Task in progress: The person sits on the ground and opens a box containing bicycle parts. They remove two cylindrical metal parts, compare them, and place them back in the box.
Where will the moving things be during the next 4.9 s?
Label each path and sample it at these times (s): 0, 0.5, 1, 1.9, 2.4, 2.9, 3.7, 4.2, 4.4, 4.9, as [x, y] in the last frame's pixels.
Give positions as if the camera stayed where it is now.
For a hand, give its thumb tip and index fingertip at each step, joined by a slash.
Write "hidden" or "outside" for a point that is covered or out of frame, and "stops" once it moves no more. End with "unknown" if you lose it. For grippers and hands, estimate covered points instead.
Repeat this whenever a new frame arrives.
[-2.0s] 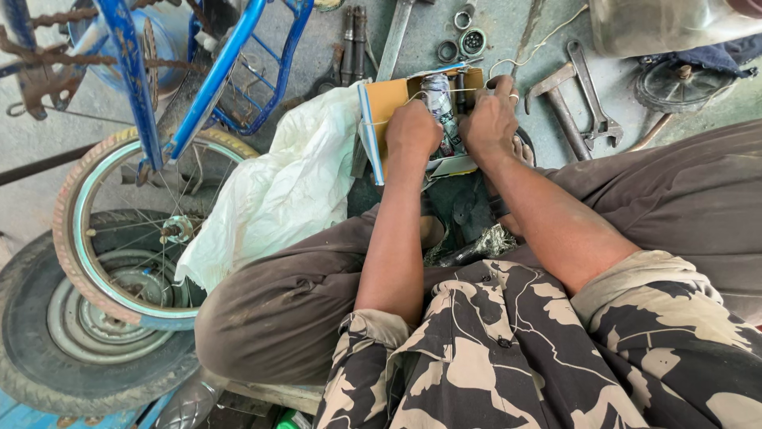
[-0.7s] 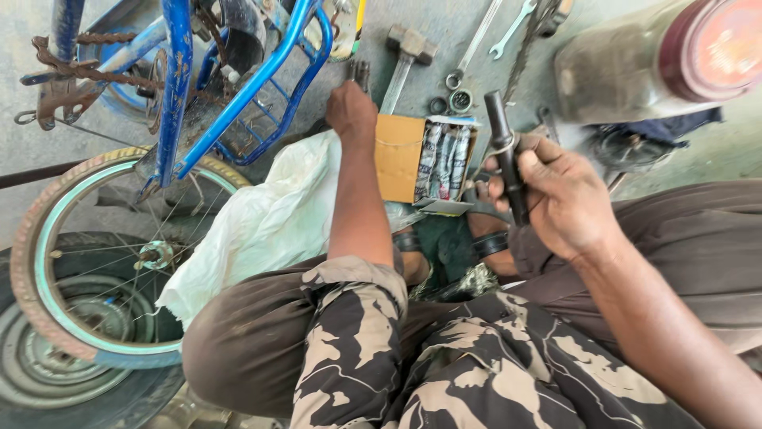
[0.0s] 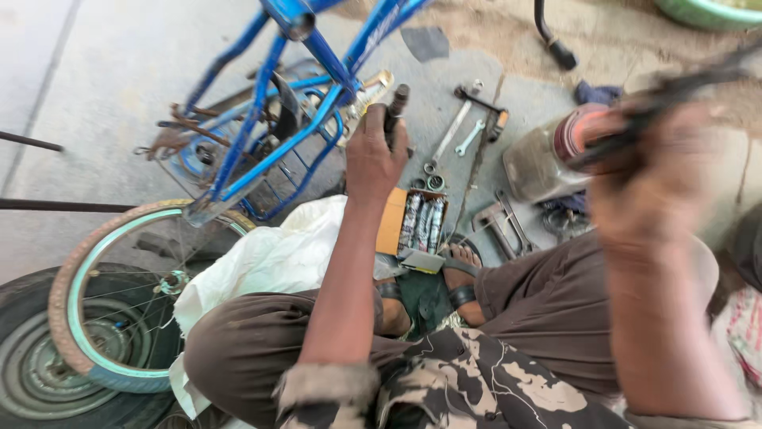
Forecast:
new black axle spindle: [661, 107] [454, 182] [431, 196] [429, 201] [426, 200] [427, 199] [427, 199] [426, 199] [427, 198] [480, 183]
old rusty axle spindle: [395, 117] [381, 193] [403, 200] [410, 203] [410, 203] [409, 202] [408, 202] [409, 201] [408, 200] [402, 197]
left hand: [399, 122]/[386, 109] [385, 206]/[390, 195] [402, 208]/[410, 199] [407, 213]/[411, 200] [410, 213]/[413, 202] [408, 212]/[412, 199] [407, 212]/[411, 200] [408, 209]/[411, 198] stops
right hand: [685, 124]/[651, 121] [458, 195]/[445, 181] [437, 209]/[432, 192] [432, 212]/[429, 197] [431, 210]/[428, 195] [432, 210]/[428, 194] [431, 212]/[429, 196] [430, 211]/[427, 194] [430, 209]/[429, 194] [484, 170]/[448, 168]

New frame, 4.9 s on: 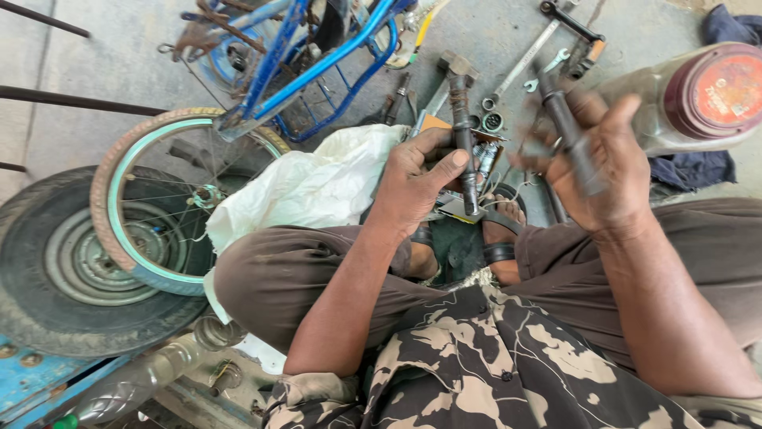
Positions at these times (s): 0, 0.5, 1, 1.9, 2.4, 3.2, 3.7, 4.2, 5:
new black axle spindle: [571, 135] [506, 141] [497, 151] stops
old rusty axle spindle: [463, 144] [465, 150] [472, 151] [474, 154] stops
left hand: [465, 154]/[471, 145] [469, 160]/[470, 146] [475, 163]/[473, 148] [478, 166]/[477, 149] [478, 165]/[478, 152] [480, 167]/[478, 153] stops
right hand: [581, 118]/[533, 112] [512, 140]/[502, 125] [503, 150]/[505, 128] [501, 155]/[504, 129] [500, 153]/[505, 128] [499, 157]/[506, 131] stops

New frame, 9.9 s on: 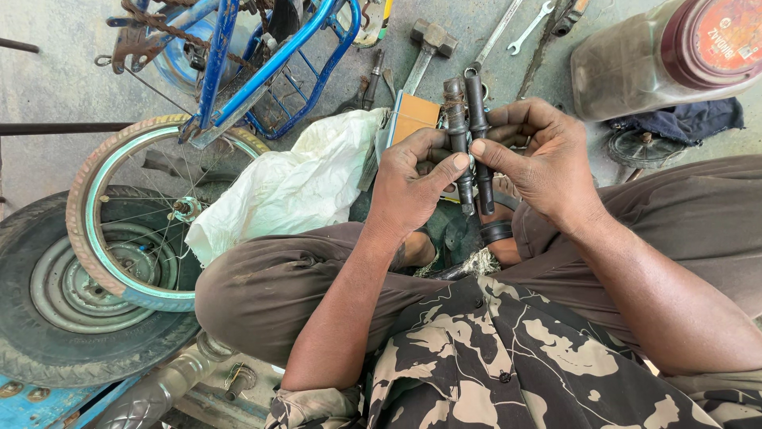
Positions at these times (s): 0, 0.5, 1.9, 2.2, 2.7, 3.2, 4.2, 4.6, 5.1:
new black axle spindle: [480, 144] [479, 144] [494, 143] [499, 142] [500, 140] [543, 111] [463, 155] [469, 163] [469, 163]
old rusty axle spindle: [460, 147] [458, 147] [462, 147] [464, 146] [463, 146] [396, 108] [452, 213] [451, 205] [421, 140]
plastic-wrapped axle spindle: hidden hidden hidden hidden hidden [456, 145] [456, 145] [452, 144] [465, 172]
left hand: [466, 158]/[462, 146] [466, 159]/[462, 146] [467, 155]/[466, 146] [470, 156]/[466, 147] [469, 157]/[466, 146] [427, 99]/[414, 114] [438, 218]/[441, 212] [438, 212]/[439, 205] [439, 135]/[428, 117]
right hand: [477, 149]/[488, 120] [477, 149]/[488, 120] [476, 148]/[489, 120] [477, 148]/[493, 120] [477, 148]/[493, 120] [553, 71]/[550, 65] [463, 132]/[473, 128] [447, 115]/[461, 118] [470, 166]/[481, 147]

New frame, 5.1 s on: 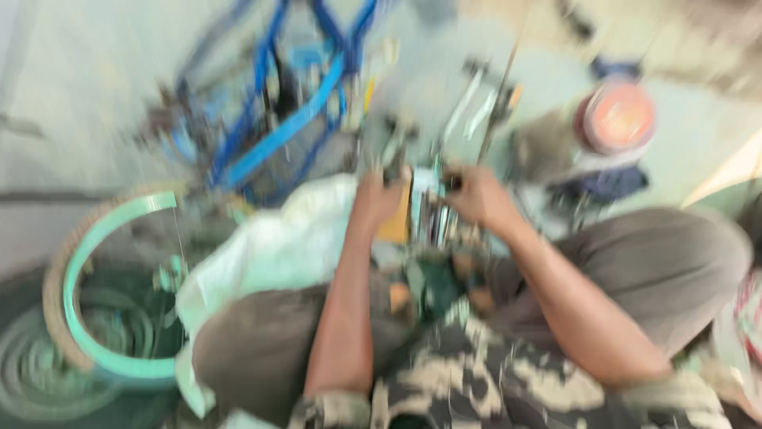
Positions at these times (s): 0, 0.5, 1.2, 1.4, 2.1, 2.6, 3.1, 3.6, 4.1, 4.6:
old rusty axle spindle: [392, 173] [449, 201] [443, 187] [445, 182] [421, 156] [376, 220] [366, 219] [366, 219] [366, 219] hidden
plastic-wrapped axle spindle: [431, 197] [476, 171] [477, 175] [482, 171] [480, 148] [492, 142] [480, 152] [458, 141] [462, 157] [421, 190]
left hand: [408, 169]/[398, 155] [467, 196]/[470, 201] [462, 176]/[470, 188] [468, 178]/[473, 189] [450, 163]/[443, 159] [401, 203]/[400, 200] [464, 173]/[455, 152] [447, 166]/[454, 163] [441, 155]/[466, 179] [400, 210]/[393, 209]
right hand: [435, 194]/[444, 178] [497, 143]/[499, 138] [493, 135]/[486, 129] [506, 125]/[494, 132] [521, 88]/[516, 106] [511, 94]/[518, 111] [495, 107]/[496, 123] [494, 105]/[483, 89] [487, 116]/[497, 106] [489, 113]/[496, 98]

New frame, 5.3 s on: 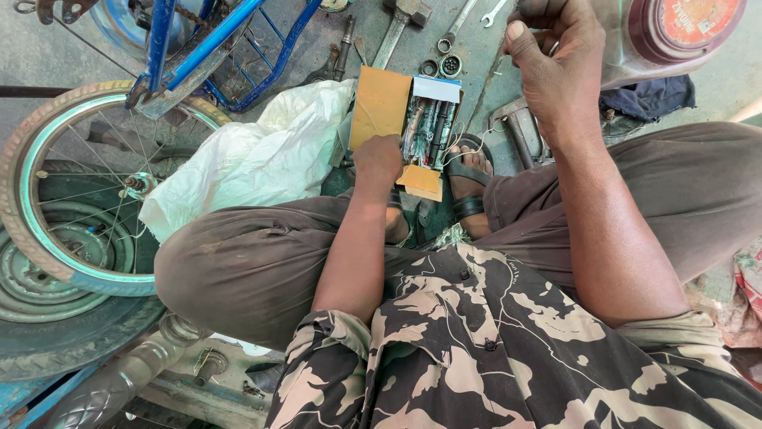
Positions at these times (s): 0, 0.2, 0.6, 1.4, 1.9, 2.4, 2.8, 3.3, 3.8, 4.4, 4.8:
old rusty axle spindle: hidden hidden hidden hidden [422, 67] [456, 47] [454, 50] [463, 56] [487, 46] [506, 32] [509, 22]
left hand: [391, 153]/[395, 150] [391, 154]/[394, 150] [400, 160]/[392, 146] [405, 165]/[410, 149] [389, 70]/[396, 44] [393, 66]/[390, 32] [403, 68]/[397, 38] [405, 60]/[408, 64] [331, 43]/[346, 54] [458, 86]/[422, 6] [263, 62]/[196, 45]
right hand: [510, 24]/[520, 13] [506, 28]/[521, 14] [478, 51]/[493, 31] [486, 54]/[503, 32] [490, 66]/[460, 80] [508, 59]/[509, 26] [529, 41]/[518, 27] [540, 30]/[521, 24] [574, 16]/[556, 14] [607, 4]/[579, 8] [571, 3]/[562, 8]

